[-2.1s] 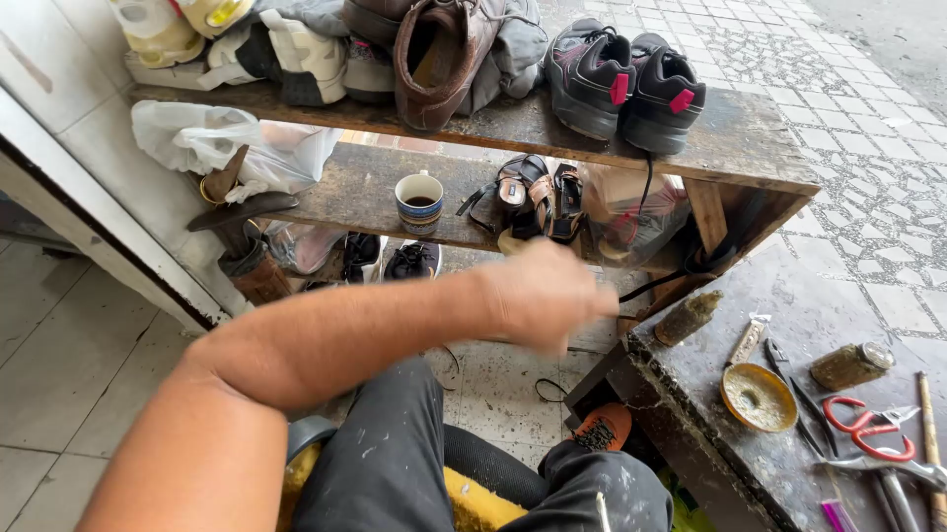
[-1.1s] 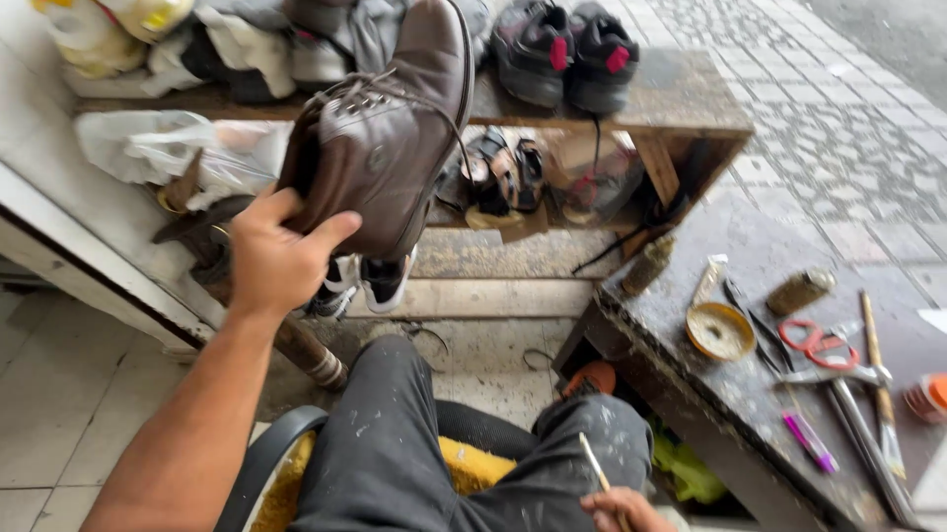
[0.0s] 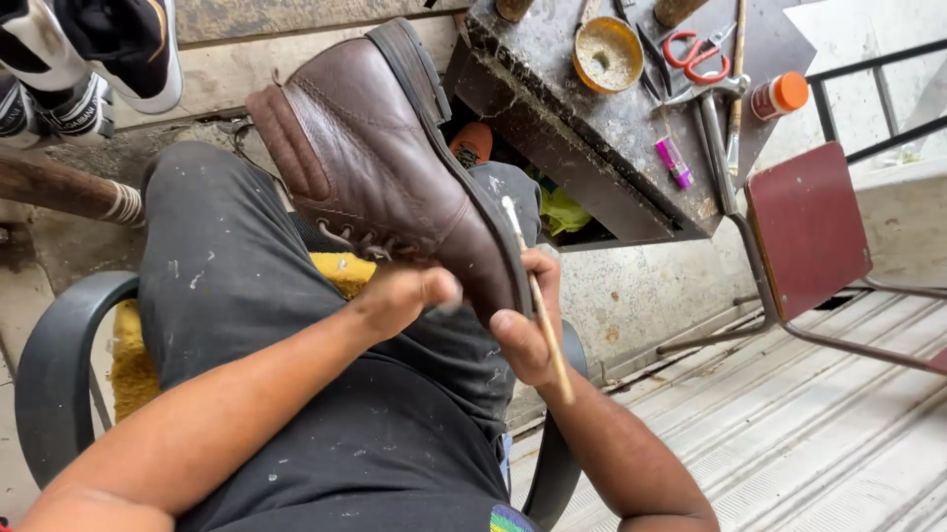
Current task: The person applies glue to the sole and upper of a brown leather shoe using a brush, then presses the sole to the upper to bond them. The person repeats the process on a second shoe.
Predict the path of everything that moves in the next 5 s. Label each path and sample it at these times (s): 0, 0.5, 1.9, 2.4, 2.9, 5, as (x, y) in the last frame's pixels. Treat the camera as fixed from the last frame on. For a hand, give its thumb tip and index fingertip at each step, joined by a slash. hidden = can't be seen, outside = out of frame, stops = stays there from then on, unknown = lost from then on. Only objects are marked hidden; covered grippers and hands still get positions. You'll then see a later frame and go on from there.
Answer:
brown leather boot: (392, 170) (445, 129) (472, 154) (447, 142) (302, 301) (326, 337)
wooden-handled glue brush: (540, 303) (560, 287) (558, 301) (603, 324) (667, 104) (619, 120)
left hand: (485, 290)/(479, 245) (482, 198)/(444, 158) (492, 217)/(457, 183) (473, 203)/(452, 188) (271, 352)/(282, 267) unknown
right hand: (505, 317)/(524, 259) (508, 274)/(533, 251) (496, 269)/(529, 257) (572, 284)/(576, 282) (663, 146)/(680, 130) outside

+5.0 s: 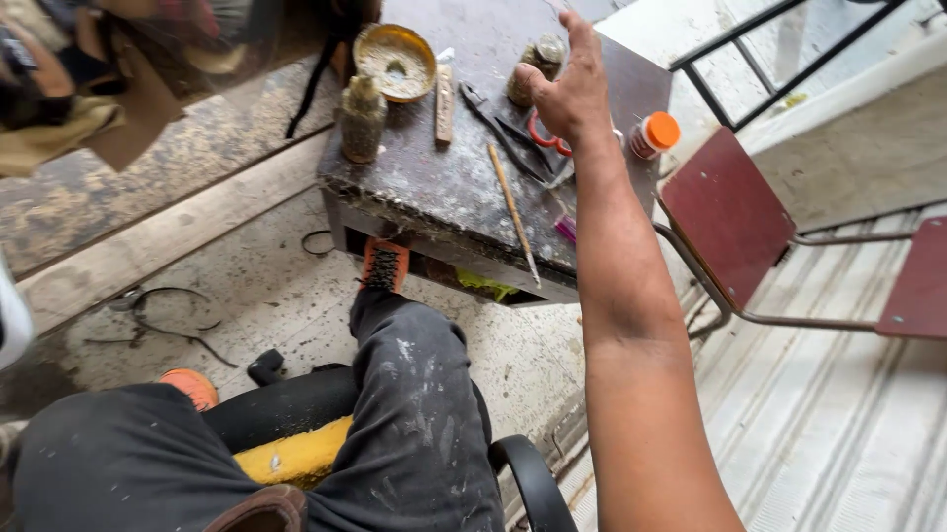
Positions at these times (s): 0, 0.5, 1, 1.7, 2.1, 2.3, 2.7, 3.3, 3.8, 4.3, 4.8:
brown leather boot: (259, 514) (259, 514) (259, 514) (259, 514) (259, 514) (259, 514) (259, 514) (259, 514) (259, 514) (259, 514) outside
wooden-handled glue brush: (513, 214) (513, 214) (513, 214) (513, 214) (513, 214) (513, 214) (513, 214) (513, 214) (513, 214) (513, 214) (563, 195)
crusty glue jar: (533, 74) (463, 271) (425, 339) (424, 372) (425, 398) (426, 384) (460, 307) (470, 259) (470, 206) (451, 187) (451, 187)
small round jar lid: (549, 50) (498, 190) (427, 387) (436, 436) (437, 423) (438, 417) (468, 305) (467, 214) (483, 175) (496, 204) (496, 204)
right hand: (521, 68)/(560, 16) (434, 299)/(453, 244) (404, 407)/(433, 370) (415, 447)/(429, 415) (407, 455)/(423, 435) (413, 444)/(418, 394) (459, 331)/(460, 286) (476, 240)/(452, 215) (489, 198)/(470, 194) (480, 221)/(500, 183) (549, 253)/(559, 232)

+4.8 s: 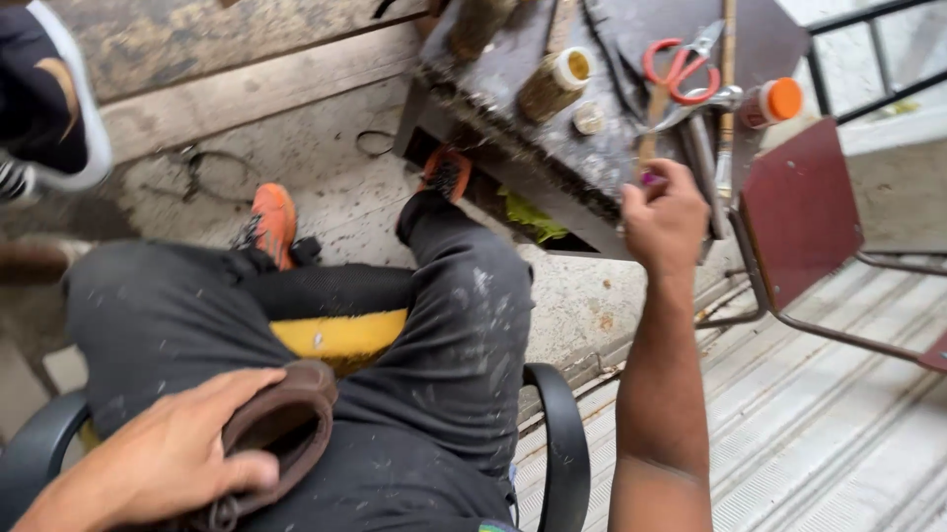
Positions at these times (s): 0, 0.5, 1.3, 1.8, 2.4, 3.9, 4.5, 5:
brown leather boot: (266, 451) (360, 246) (410, 197) (431, 166) (434, 170) (446, 196) (449, 199) (459, 172)
wooden-handled glue brush: (651, 133) (640, 282) (524, 348) (603, 280) (719, 238) (714, 47) (697, 62) (737, 226)
left hand: (268, 475)/(276, 375) (263, 265)/(255, 227) (503, 313)/(483, 277) (465, 248)/(410, 205) (456, 247)/(405, 203) (463, 255)/(410, 216) (467, 254)/(413, 212) (472, 252)/(418, 193)
right hand: (626, 187)/(643, 167) (573, 363)/(582, 355) (477, 375)/(521, 306) (539, 318)/(542, 294) (651, 221)/(624, 231) (684, 45)/(698, 42) (687, 47)/(696, 45) (770, 245)/(700, 212)

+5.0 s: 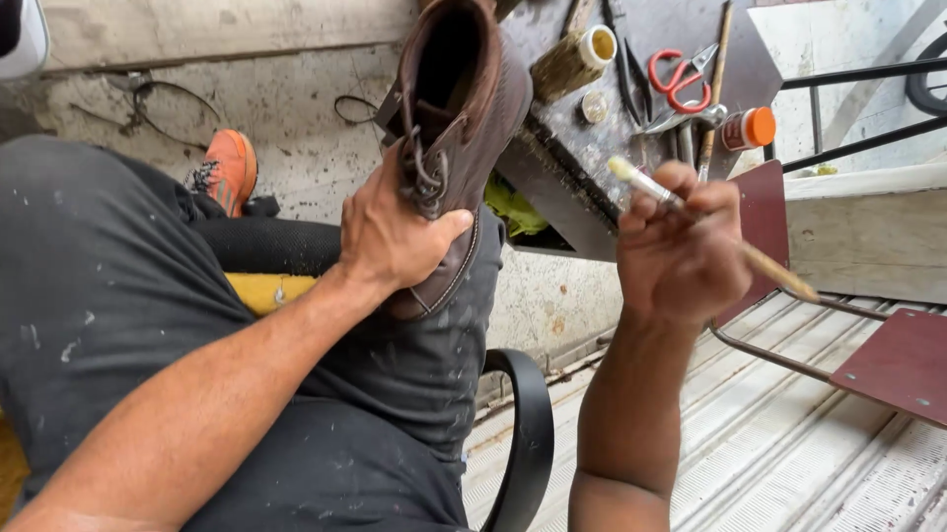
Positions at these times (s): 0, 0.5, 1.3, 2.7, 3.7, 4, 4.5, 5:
brown leather boot: (451, 140) (461, 149) (458, 158) stops
wooden-handled glue brush: (713, 229) (603, 293) (588, 288) (583, 281) (591, 293) (575, 298) (534, 360) (573, 323)
right hand: (759, 238)/(696, 201) (516, 258)/(528, 256) (506, 259)/(511, 258) (500, 251)/(509, 256) (511, 254)/(522, 264) (491, 265)/(499, 278) (464, 310)/(471, 322) (504, 275)/(513, 290)

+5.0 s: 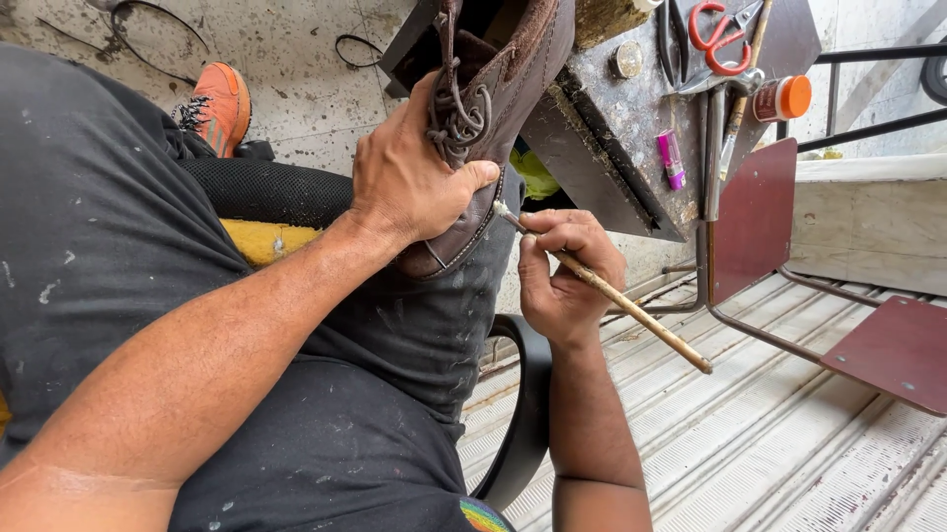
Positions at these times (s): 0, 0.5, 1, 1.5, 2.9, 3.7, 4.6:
brown leather boot: (488, 103) (490, 110) (486, 105) (488, 110) (489, 105) (480, 119) (468, 93)
wooden-handled glue brush: (602, 287) (546, 331) (613, 281) (606, 284) (585, 292) (534, 317) outside
left hand: (492, 168)/(447, 74) (494, 168)/(446, 75) (491, 168)/(443, 74) (494, 168)/(446, 68) (490, 167)/(442, 73) (477, 198)/(425, 111) (478, 194)/(415, 100)
right hand: (531, 233)/(541, 249) (480, 269)/(489, 283) (538, 233)/(550, 247) (525, 242)/(535, 258) (513, 232)/(514, 251) (451, 297)/(464, 309) outside

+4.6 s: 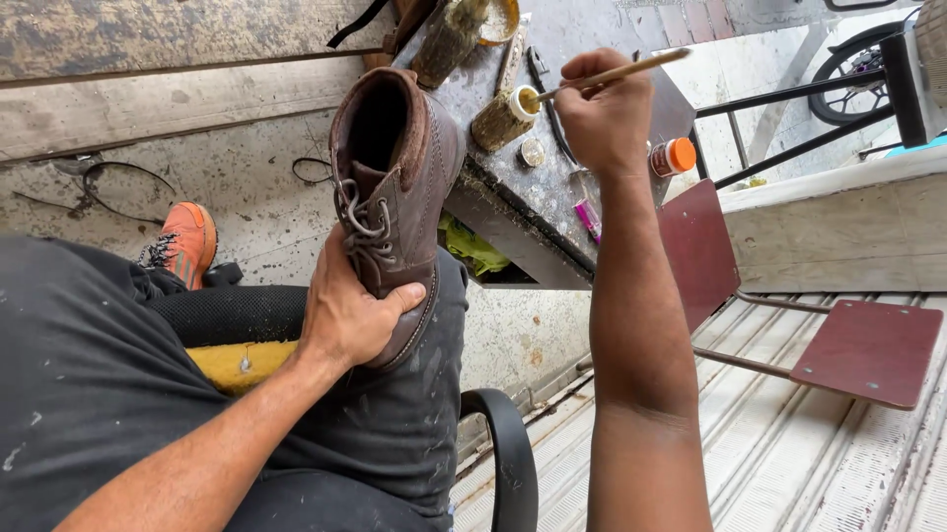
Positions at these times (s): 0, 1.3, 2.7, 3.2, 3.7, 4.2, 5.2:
brown leather boot: (394, 207) (405, 211) (405, 226) (409, 225) (408, 229) stops
wooden-handled glue brush: (610, 75) (623, 299) (499, 393) (531, 353) (488, 410) (501, 401) (471, 439)
right hand: (569, 90)/(564, 82) (582, 304)/(606, 286) (422, 374)/(433, 379) (458, 327)/(471, 330) (420, 373)/(433, 378) (426, 379)/(441, 388) (402, 391)/(417, 398)

